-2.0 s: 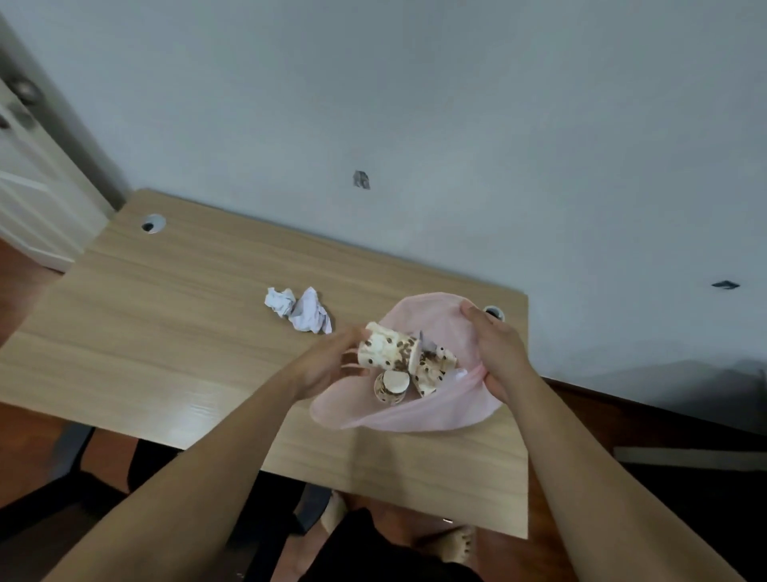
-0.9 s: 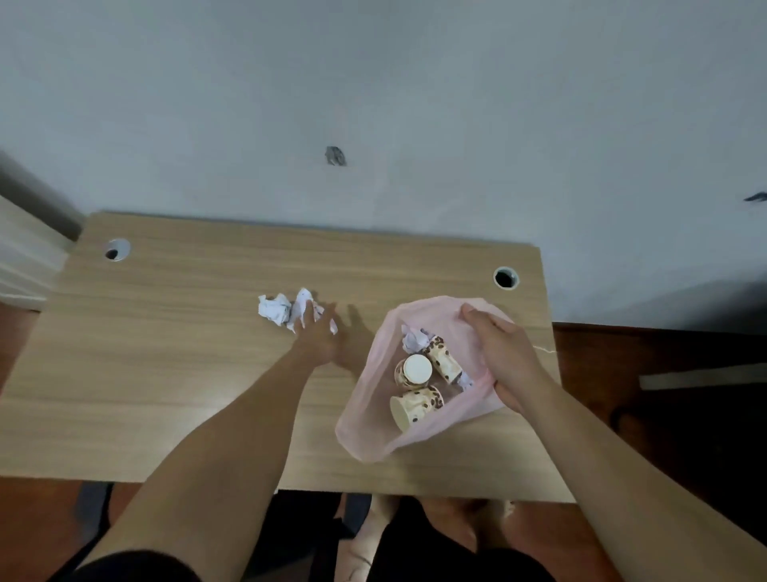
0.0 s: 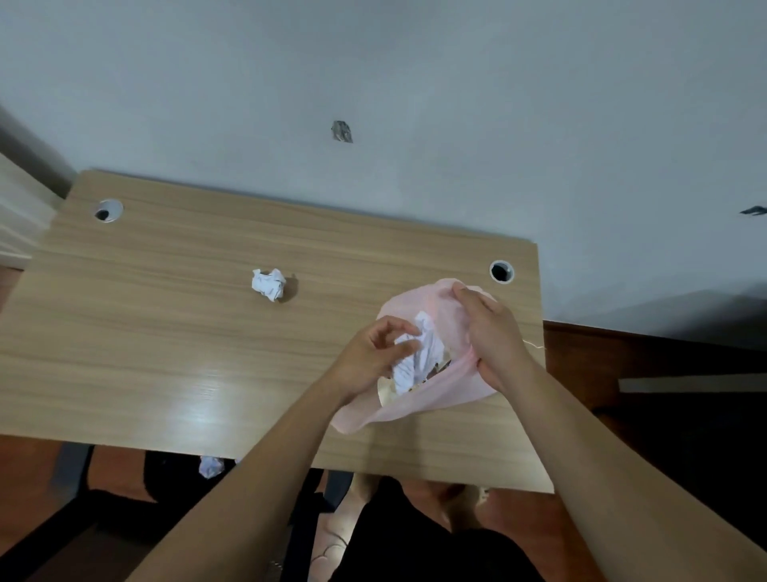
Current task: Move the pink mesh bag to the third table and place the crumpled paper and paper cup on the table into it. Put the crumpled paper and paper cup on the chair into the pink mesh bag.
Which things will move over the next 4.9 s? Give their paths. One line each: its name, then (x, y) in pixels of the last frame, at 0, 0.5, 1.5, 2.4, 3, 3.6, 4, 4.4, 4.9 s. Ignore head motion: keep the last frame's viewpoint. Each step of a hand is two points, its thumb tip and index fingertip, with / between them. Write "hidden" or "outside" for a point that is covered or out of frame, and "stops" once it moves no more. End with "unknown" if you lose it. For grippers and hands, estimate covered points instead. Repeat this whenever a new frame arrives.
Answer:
pink mesh bag: (431, 360) (430, 360) (416, 362) (408, 348) (302, 297) (269, 330) (253, 346) (244, 368) (244, 368)
large crumpled white paper: (413, 352) (433, 360) (436, 368) hidden hidden hidden hidden hidden hidden
crumpled white paper ball: (268, 284) (268, 284) (336, 334) hidden hidden hidden hidden hidden hidden
black office chair: (168, 522) (168, 522) (168, 522) (168, 522) (168, 522) (168, 522) (168, 522) (168, 522) outside
left hand: (414, 344)/(413, 337) (420, 356)/(424, 359) (350, 337)/(341, 327) (324, 380)/(319, 381) (119, 262)/(150, 321) (149, 334)/(153, 344) (153, 394)/(126, 389) outside/(111, 559) outside
right hand: (457, 286)/(442, 295) (454, 289)/(437, 297) (448, 289)/(428, 294) (417, 271)/(402, 279) (400, 212)/(377, 224) (363, 281)/(353, 292) (368, 341)/(352, 346) (335, 502)/(324, 507) outside

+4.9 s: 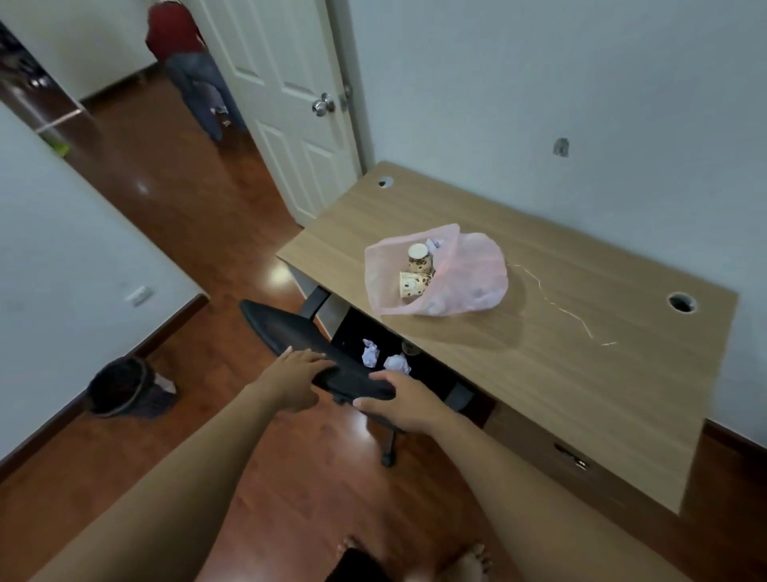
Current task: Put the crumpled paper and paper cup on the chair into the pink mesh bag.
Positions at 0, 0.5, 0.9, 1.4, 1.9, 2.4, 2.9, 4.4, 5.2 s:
pink mesh bag: (436, 272) (436, 272) (436, 272) (436, 272) (436, 272) (436, 272) (425, 276) (317, 309) (342, 346)
black office chair: (350, 364) (340, 365) (322, 383) (283, 400) (250, 416) (248, 427) stops
left hand: (312, 393)/(335, 359) (283, 372)/(295, 348) (237, 401)/(254, 374) (159, 444)/(180, 410) (116, 474)/(135, 434) (163, 395)/(181, 379) (306, 290)/(313, 296) (231, 281)/(252, 290) (271, 334)/(289, 353)
right hand: (353, 400)/(370, 374) (326, 420)/(337, 382) (265, 471)/(287, 420) (180, 515)/(212, 452) (139, 537)/(174, 469) (232, 380)/(247, 375) (395, 246)/(406, 226) (330, 243)/(348, 253) (351, 278)/(357, 267)

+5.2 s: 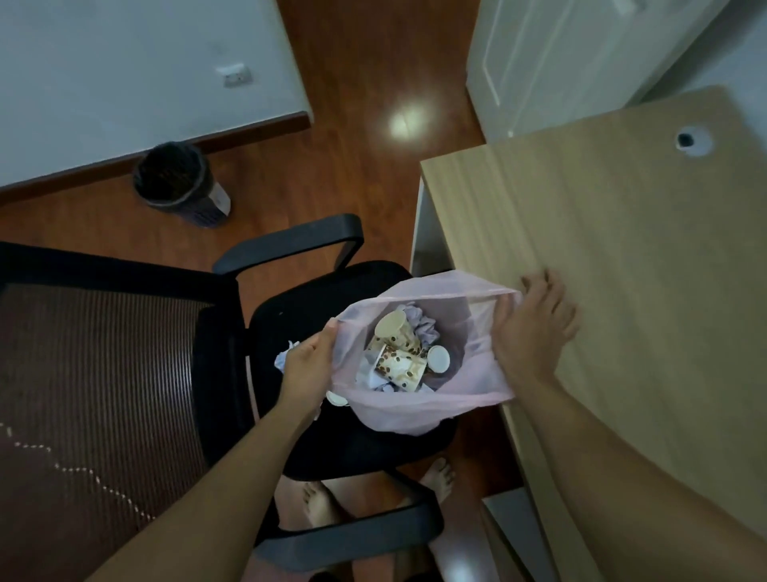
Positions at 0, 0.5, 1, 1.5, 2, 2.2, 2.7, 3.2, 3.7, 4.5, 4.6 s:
patterned paper cup: (337, 397) (326, 374) (315, 346) (406, 329) (384, 343) (385, 344) (385, 344) (386, 342) (374, 339) (384, 342) (384, 341)
crumpled white paper ball: (309, 403) (309, 403) (309, 403) (309, 403) (309, 403) (309, 403) (314, 395) (300, 313) (431, 340) (446, 333) (446, 333)
crumpled white paper ball: (285, 358) (285, 358) (285, 358) (285, 358) (285, 358) (285, 358) (285, 358) (285, 358) (285, 358) (305, 374) (295, 354)
left hand: (334, 320)/(343, 357) (349, 409)/(345, 392) (333, 354)/(323, 337) (405, 346)/(402, 307) (388, 354)/(384, 327) (318, 331)/(332, 339) (323, 409)/(307, 389) (310, 318)/(296, 300) (442, 356)/(425, 322) (304, 373)/(303, 362) (300, 352)/(295, 343)
right hand: (511, 300)/(534, 285) (512, 299)/(543, 266) stops

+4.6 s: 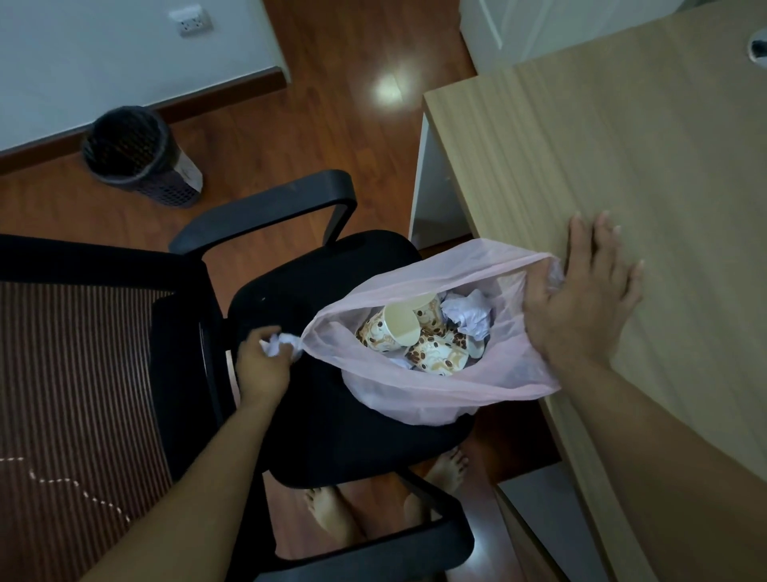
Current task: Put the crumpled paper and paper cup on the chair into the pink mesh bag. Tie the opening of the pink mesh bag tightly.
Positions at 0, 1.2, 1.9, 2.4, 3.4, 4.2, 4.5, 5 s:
pink mesh bag: (439, 332) (435, 332) (425, 351) (697, 264) outside stops
black office chair: (230, 386) (230, 386) (230, 386) (230, 386) (230, 386) (230, 386) (217, 412) (235, 410)
crumpled white paper ball: (282, 347) (463, 320) hidden hidden hidden hidden hidden hidden
left hand: (288, 345)/(281, 334) (369, 333)/(348, 303) (245, 281)/(198, 364) unknown
right hand: (553, 262)/(593, 217) (554, 262)/(596, 229) (637, 278)/(665, 353) unknown

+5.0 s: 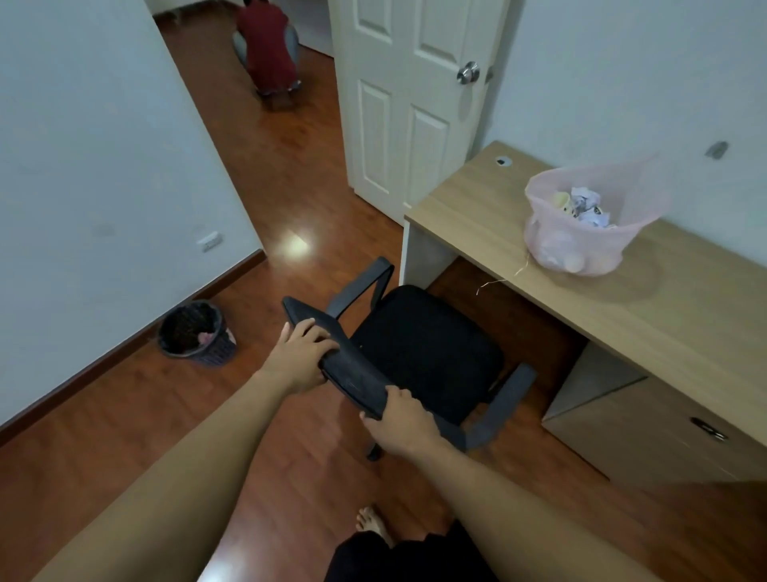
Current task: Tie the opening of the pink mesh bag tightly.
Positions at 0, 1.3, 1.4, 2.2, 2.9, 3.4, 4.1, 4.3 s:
pink mesh bag: (587, 220) (587, 220) (587, 220) (587, 220) (592, 218) (587, 198) (589, 173) (585, 175)
black office chair: (405, 366) (488, 302) (496, 297) (527, 242) stops
left hand: (328, 376)/(337, 345) (454, 288)/(455, 271) (463, 281)/(464, 266) (528, 183)/(503, 187) (558, 165)/(555, 171) (540, 113)/(551, 114) (536, 109)/(553, 105) (539, 95)/(547, 102)
right hand: (359, 411)/(389, 388) (505, 320)/(519, 311) (517, 312)/(530, 306) (618, 217)/(609, 242) (650, 215)/(645, 217) (710, 202)/(698, 207) (680, 149)/(690, 145) (712, 146)/(700, 154)

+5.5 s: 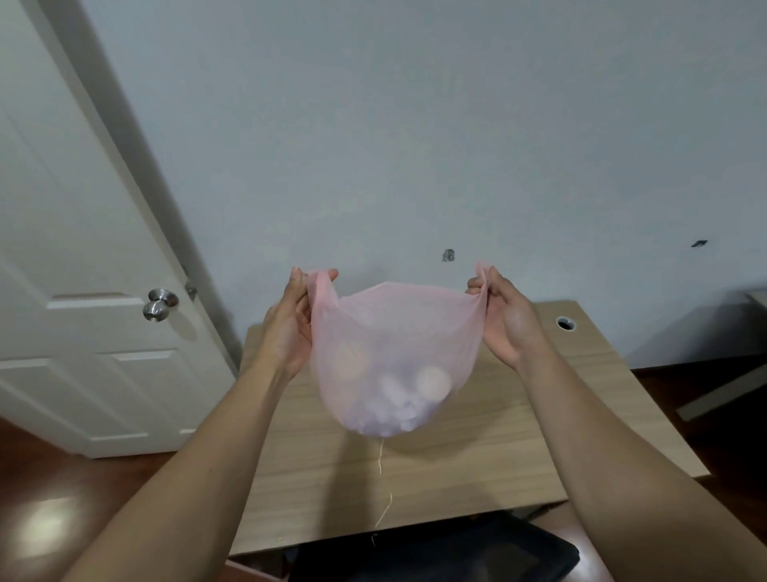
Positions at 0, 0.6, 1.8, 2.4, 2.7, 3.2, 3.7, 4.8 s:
pink mesh bag: (395, 358) (398, 369) (406, 393) (400, 394) (398, 390) (398, 420) (394, 416) (383, 414)
left hand: (301, 272)/(331, 280) (395, 316)/(377, 279) (396, 321)/(379, 294) (365, 310)/(373, 288) (363, 314)/(375, 293) (385, 306)/(414, 340) (384, 309)/(397, 347) (378, 309)/(394, 308)
right hand: (487, 271)/(476, 273) (447, 290)/(443, 270) (428, 286)/(414, 303) (409, 291)/(384, 316) (434, 298)/(400, 306) (388, 317)/(383, 354) (393, 314)/(371, 341) (397, 335)/(381, 355)

